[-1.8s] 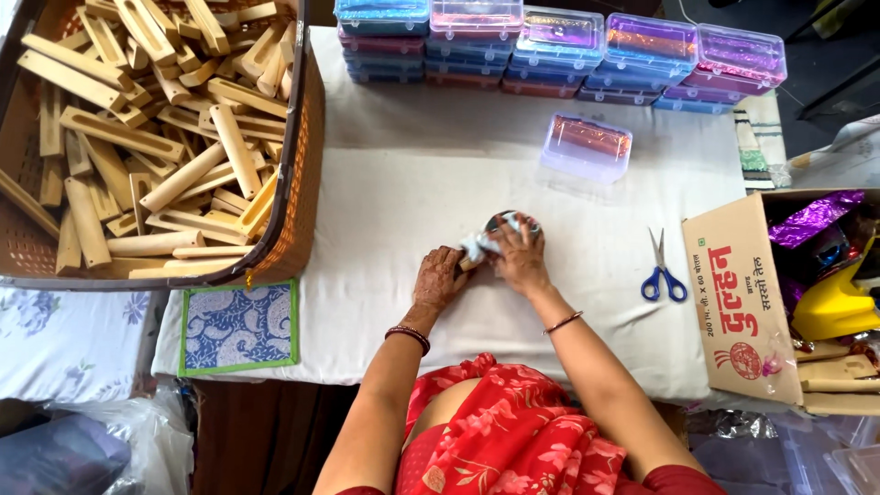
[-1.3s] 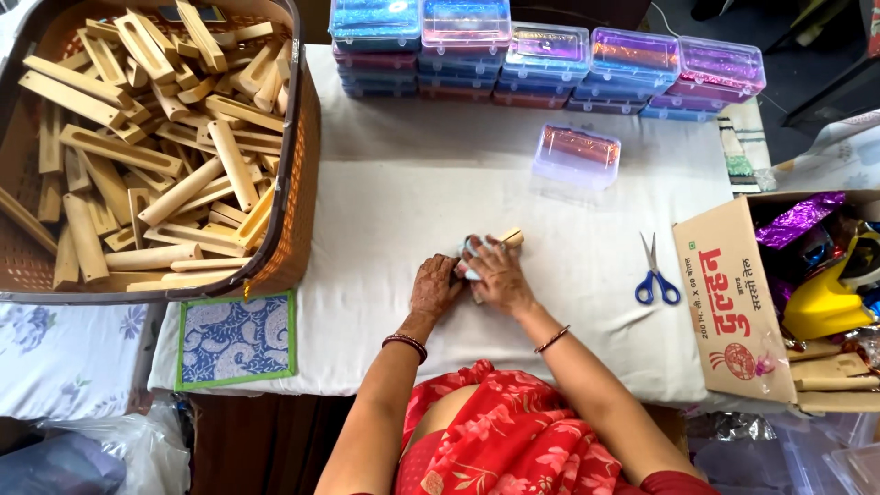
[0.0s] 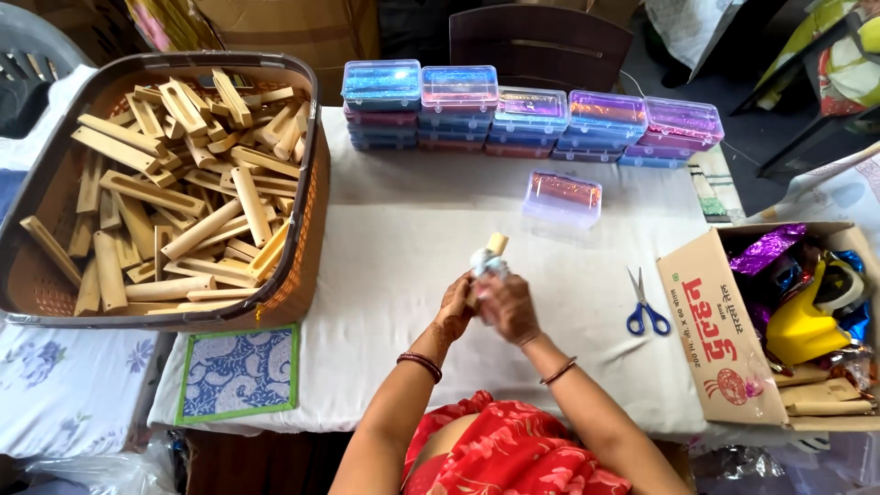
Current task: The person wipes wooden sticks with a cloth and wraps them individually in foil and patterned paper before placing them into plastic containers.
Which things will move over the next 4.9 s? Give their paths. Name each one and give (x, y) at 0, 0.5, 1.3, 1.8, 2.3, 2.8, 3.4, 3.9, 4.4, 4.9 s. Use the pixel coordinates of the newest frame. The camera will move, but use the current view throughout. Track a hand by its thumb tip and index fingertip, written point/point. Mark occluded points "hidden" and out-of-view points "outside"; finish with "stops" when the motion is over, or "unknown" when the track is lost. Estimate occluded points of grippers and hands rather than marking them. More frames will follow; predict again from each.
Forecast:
floral cloth: (488, 268) (490, 256) (509, 247) (508, 254) (529, 242) (547, 219) (525, 238) (543, 270) stops
pair of grooved wooden sticks: (485, 265) (494, 265) (492, 291) (486, 298) (491, 273) (498, 280) (492, 288) (510, 288) (502, 297) (500, 299)
left hand: (466, 274)/(481, 268) (476, 275)/(485, 268) (484, 282)/(498, 284) (483, 284)/(495, 295) (474, 270)/(490, 264) (484, 276)/(502, 269) (476, 282)/(495, 279) (500, 301)/(495, 281) (481, 316)/(475, 296) (475, 317)/(473, 295)
right hand: (487, 289)/(484, 281) (491, 279)/(482, 267) (506, 260)/(509, 246) (496, 271)/(500, 263) (530, 253)/(528, 247) (522, 242)/(532, 226) (515, 257)/(514, 255) (533, 267)/(538, 260) (537, 286)/(533, 270) (536, 279)/(532, 269)

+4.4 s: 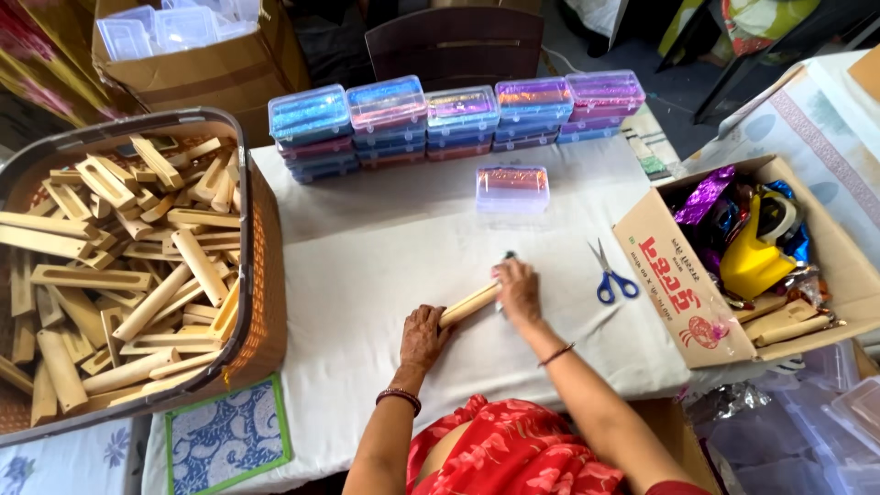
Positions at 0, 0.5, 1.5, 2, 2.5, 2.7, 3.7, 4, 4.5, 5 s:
floral cloth: (506, 268) (506, 271) (460, 296) (433, 302) (466, 284) (499, 271) (485, 270) (473, 278) (487, 273) (481, 265)
pair of grooved wooden sticks: (469, 304) (468, 305) (459, 307) (465, 301) (466, 298) (475, 302) (472, 314) (466, 304) (466, 282) (464, 293)
left hand: (452, 327)/(443, 308) (447, 329)/(441, 307) (445, 326)/(435, 307) (439, 327)/(433, 312) (463, 316)/(459, 303) (462, 316)/(456, 296) (462, 303)/(477, 298) (469, 320)/(461, 295) (462, 294)/(467, 286) (454, 290)/(467, 289)
right hand: (501, 285)/(493, 270) (498, 279)/(492, 270) (454, 323)/(448, 307) (439, 326)/(432, 309) (468, 313)/(466, 294) (496, 288)/(490, 273) (479, 294)/(483, 268) (476, 300)/(472, 285) (484, 301)/(482, 285) (485, 290)/(476, 279)

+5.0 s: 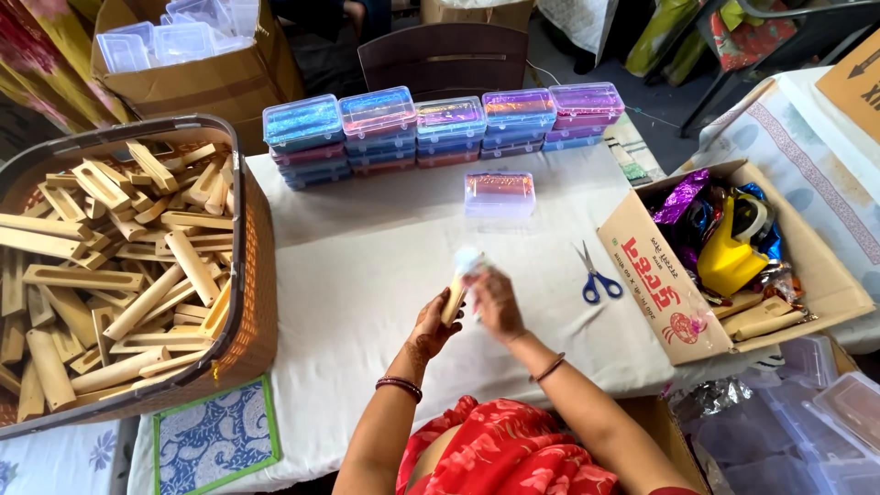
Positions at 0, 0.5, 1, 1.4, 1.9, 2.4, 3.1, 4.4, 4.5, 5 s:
floral cloth: (470, 264) (467, 263) (458, 281) (469, 273) (497, 267) (500, 269) (526, 275) stops
pair of grooved wooden sticks: (455, 294) (459, 299) (454, 310) (455, 304) (464, 298) (461, 297) (449, 282) (438, 288) stops
left hand: (445, 291)/(458, 291) (464, 311)/(454, 292) (451, 328)/(450, 304) (443, 320)/(439, 300) (442, 321)/(436, 301) (442, 317)/(432, 297) (445, 293)/(434, 280) (458, 310)/(456, 290) stops
right hand: (475, 289)/(466, 278) (472, 286)/(465, 278) (465, 302)/(453, 293) (469, 293)/(469, 282) (501, 282)/(496, 272) (495, 294)/(486, 276) (562, 247)/(573, 224) (640, 206)/(664, 192) (637, 205)/(661, 197) (645, 191)/(668, 190)

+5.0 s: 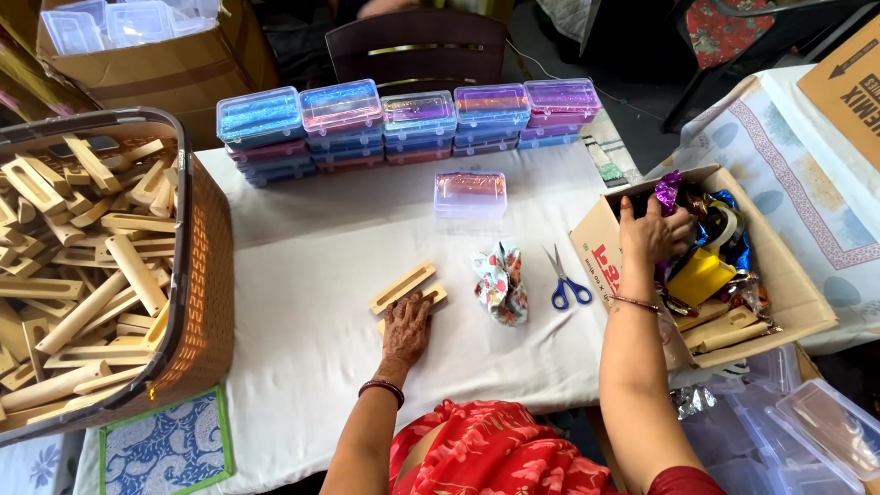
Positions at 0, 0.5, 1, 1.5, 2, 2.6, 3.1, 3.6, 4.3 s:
pair of grooved wooden sticks: (408, 296) (408, 296) (408, 296) (421, 299) (432, 360) (409, 321) stops
purple and silver foil sheet: (667, 194) (673, 198) (640, 180) (451, 236) (398, 313) (398, 293) (404, 290) (405, 300) (403, 299)
left hand: (429, 319)/(428, 299) (430, 320)/(429, 299) (430, 321)/(430, 299) (407, 317)/(410, 295) (415, 374)/(420, 357) (395, 345)/(396, 312) (408, 346)/(394, 306) (392, 331)/(386, 304) (396, 337)/(394, 318)
right hand: (624, 202)/(648, 200) (626, 204)/(654, 209) (616, 200)/(631, 195) (456, 252)/(457, 225) (400, 275)/(384, 266) (411, 296)/(408, 280) (450, 311)/(431, 294) (442, 316)/(427, 293) (436, 325)/(425, 310)

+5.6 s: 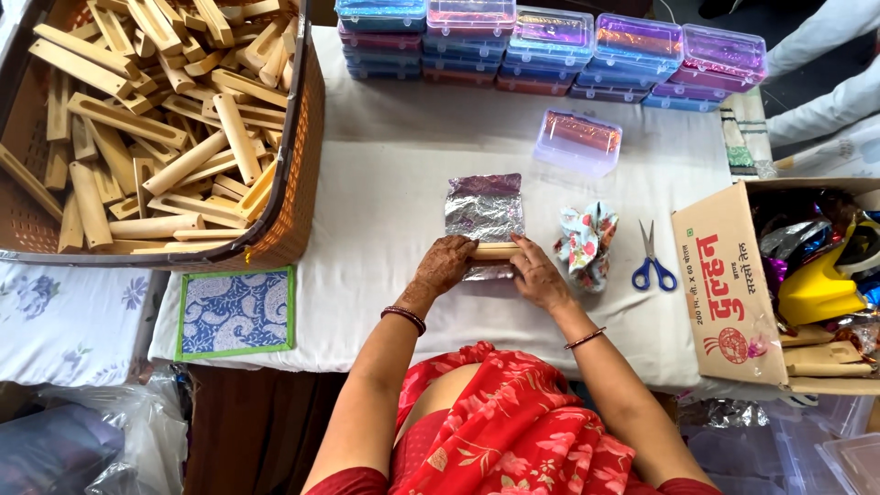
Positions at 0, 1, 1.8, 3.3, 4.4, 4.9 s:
left hand: (471, 260)/(476, 243) (462, 258)/(467, 243) (468, 243)/(464, 243) (476, 258)/(476, 247) (463, 252)/(462, 239) (459, 242)/(459, 238)
right hand: (515, 272)/(513, 264) (511, 246)/(516, 241) (503, 261)/(494, 244) (505, 260)/(491, 243) (499, 253)/(489, 240) (502, 253)/(488, 240)

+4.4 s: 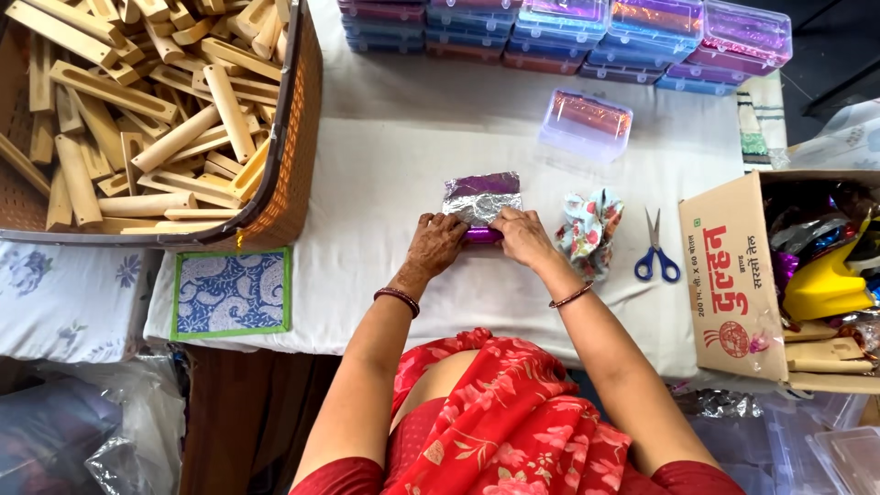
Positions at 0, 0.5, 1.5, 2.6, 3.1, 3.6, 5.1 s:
purple and silver foil sheet: (483, 209) (480, 215) (482, 217) (481, 229) (483, 235) stops

